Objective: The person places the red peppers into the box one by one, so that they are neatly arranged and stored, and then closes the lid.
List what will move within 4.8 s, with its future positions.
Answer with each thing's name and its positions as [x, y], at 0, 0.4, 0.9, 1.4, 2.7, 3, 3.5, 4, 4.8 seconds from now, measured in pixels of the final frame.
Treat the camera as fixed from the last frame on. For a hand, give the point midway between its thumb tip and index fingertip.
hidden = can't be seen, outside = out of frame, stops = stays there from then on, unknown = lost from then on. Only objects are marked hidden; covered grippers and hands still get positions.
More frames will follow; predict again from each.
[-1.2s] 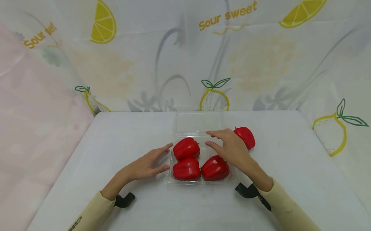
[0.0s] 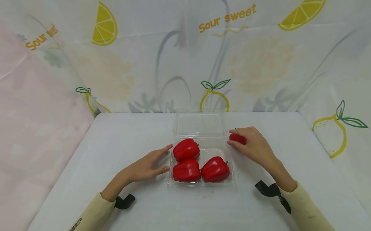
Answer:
red bell pepper: [241, 140] [241, 140] [241, 140] [242, 140] [243, 142] [243, 142] [243, 142] [244, 138] [233, 135]
right hand: [228, 139] [232, 139] [234, 140] [236, 141] [242, 144] [243, 142] [243, 143] [246, 139] [234, 136]

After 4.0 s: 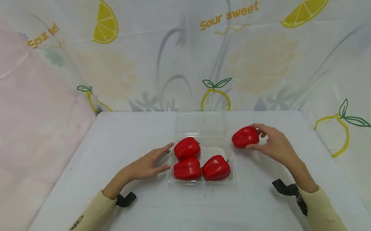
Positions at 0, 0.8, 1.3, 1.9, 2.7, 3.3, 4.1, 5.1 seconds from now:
red bell pepper: [245, 137] [235, 134] [224, 137] [215, 143] [214, 146] stops
right hand: [247, 138] [236, 134] [225, 137] [216, 143] [215, 146] stops

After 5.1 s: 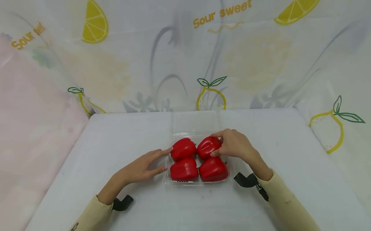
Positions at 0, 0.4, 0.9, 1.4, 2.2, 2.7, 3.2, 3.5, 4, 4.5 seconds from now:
left hand: [167, 161] [166, 161] [164, 157] [161, 139] [165, 131] [166, 131] [165, 130] [165, 129] [165, 132] [165, 136]
right hand: [210, 147] [210, 147] [213, 145] [222, 133] [222, 131] [221, 130] [222, 128] [222, 128] [222, 131] [225, 135]

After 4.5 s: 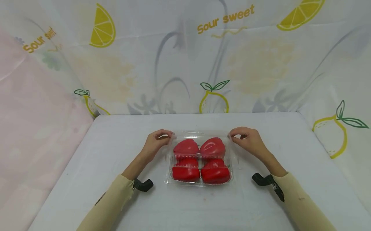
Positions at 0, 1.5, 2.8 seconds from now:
left hand: [168, 138] [167, 157] [168, 164]
right hand: [228, 138] [229, 155] [229, 165]

